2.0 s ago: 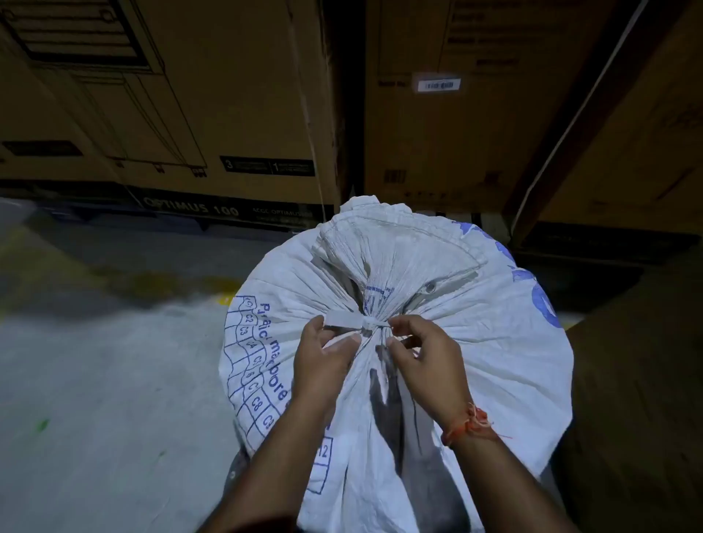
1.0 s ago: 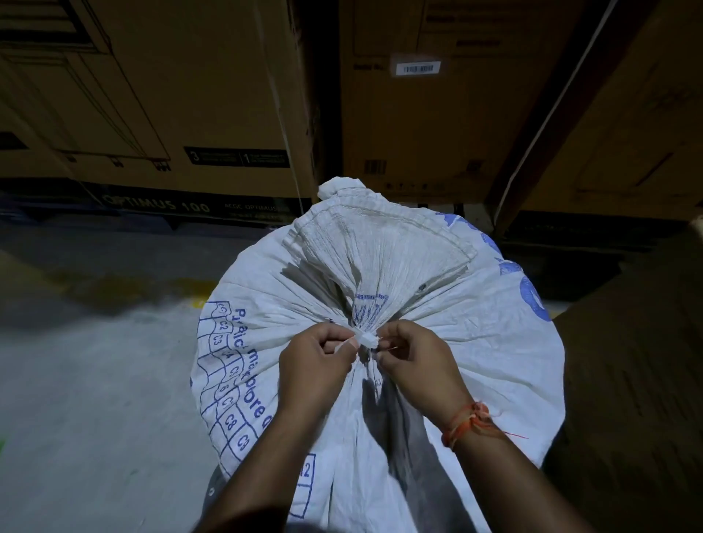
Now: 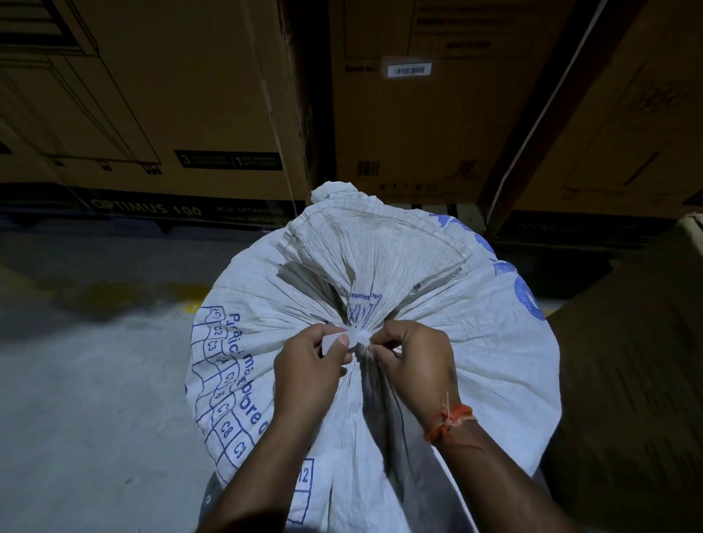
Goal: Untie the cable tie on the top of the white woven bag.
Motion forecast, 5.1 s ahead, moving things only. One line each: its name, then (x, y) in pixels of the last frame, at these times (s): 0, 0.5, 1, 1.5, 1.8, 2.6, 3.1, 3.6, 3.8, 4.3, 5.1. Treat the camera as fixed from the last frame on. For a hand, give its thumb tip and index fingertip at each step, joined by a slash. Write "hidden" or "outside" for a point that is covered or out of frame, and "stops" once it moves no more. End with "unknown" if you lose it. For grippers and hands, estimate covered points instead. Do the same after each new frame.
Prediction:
white plastic cable tie: (359, 339) (358, 336) (358, 342) (365, 344) (370, 345) (371, 339) (372, 340) (372, 342) (367, 345) (370, 352) (370, 351)
left hand: (340, 336)/(346, 335) (340, 332)/(347, 333) (353, 349)/(354, 350) (339, 335)/(343, 335) (356, 348)/(343, 331) (355, 343)/(355, 343) (356, 344)/(357, 344) (356, 345)/(359, 346) (354, 350)/(357, 350) (359, 357)/(364, 357) (353, 357)/(358, 358)
right hand: (371, 348)/(371, 344) (374, 346)/(373, 339) (361, 340)/(359, 361) (346, 358)/(358, 365) (358, 367)/(360, 361) (365, 362)/(375, 336) (365, 364)/(374, 337) (380, 357)/(376, 343) (368, 358)/(372, 350) (375, 365)/(375, 355) (375, 366)/(374, 353)

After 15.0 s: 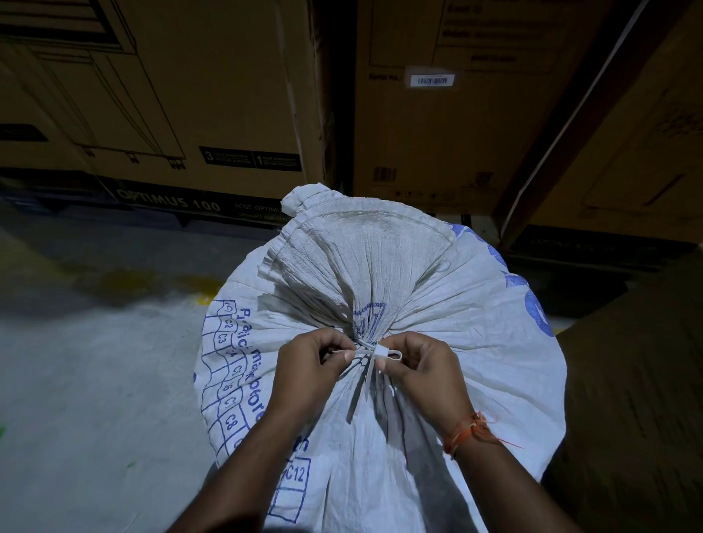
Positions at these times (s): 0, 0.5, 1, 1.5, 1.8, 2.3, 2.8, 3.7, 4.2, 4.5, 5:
left hand: (349, 355)/(353, 356) (343, 354)/(347, 354) (347, 354)/(351, 354) (347, 354)/(352, 353) (349, 354)/(352, 354) (346, 356)/(350, 355) (350, 355)/(353, 353) (348, 353)/(352, 355) (348, 354)/(352, 356) (348, 351)/(352, 354) (374, 358)/(361, 358)
right hand: (379, 363)/(381, 354) (379, 363)/(380, 353) (378, 362)/(380, 352) (377, 361)/(380, 350) (378, 360)/(380, 348) (377, 362)/(380, 352) (378, 362)/(379, 352) (379, 362)/(381, 353) (378, 361)/(379, 351) (384, 362)/(395, 354) (394, 365)/(398, 366)

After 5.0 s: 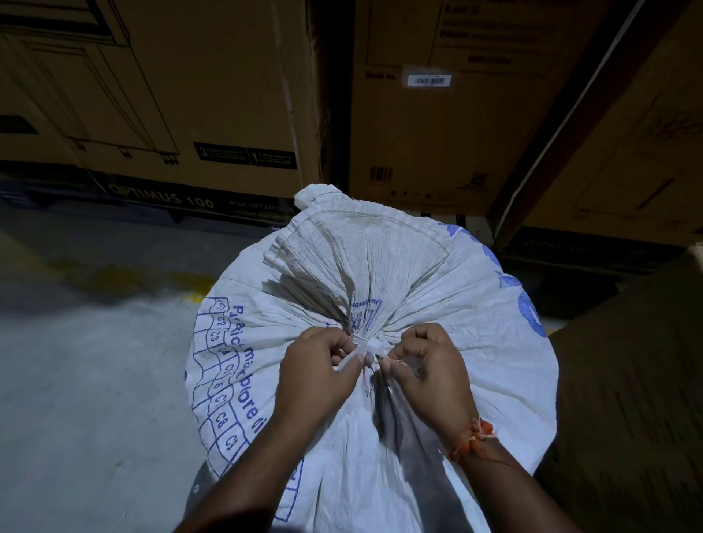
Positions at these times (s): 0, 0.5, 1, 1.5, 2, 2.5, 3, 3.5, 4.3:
white plastic cable tie: (372, 347) (372, 350) (371, 351) (371, 351) (372, 347) (375, 342) (361, 340) stops
left hand: (367, 358)/(354, 358) (361, 360)/(354, 366) (358, 359)/(349, 367) (356, 359)/(347, 369) (365, 352)/(364, 350) (373, 342)/(371, 332) (350, 344)/(354, 333) (346, 341)/(352, 337) (345, 340)/(350, 338)
right hand: (387, 365)/(391, 366) (384, 365)/(389, 363) (386, 366)/(387, 367) (391, 370)/(393, 373) (397, 357)/(406, 366) (398, 345)/(389, 342) (384, 346)/(376, 349) (376, 346)/(376, 358) (383, 351)/(383, 359)

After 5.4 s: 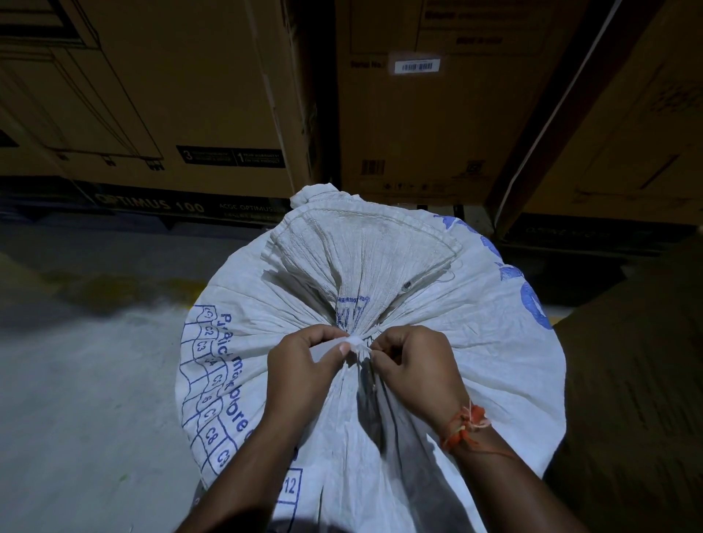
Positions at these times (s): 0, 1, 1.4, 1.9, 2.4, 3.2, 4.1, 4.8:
left hand: (346, 344)/(347, 341) (338, 340)/(342, 341) (341, 343)/(344, 345) (349, 342)/(344, 340) (353, 347)/(346, 339) (352, 347)/(344, 341) (353, 345)/(347, 341) (361, 356)/(355, 351)
right hand: (371, 351)/(371, 358) (376, 354)/(376, 360) (387, 361)/(384, 365) (382, 358)/(384, 366) (373, 350)/(373, 357) (376, 358)/(376, 363) (383, 356)/(382, 361) (378, 364)/(380, 368)

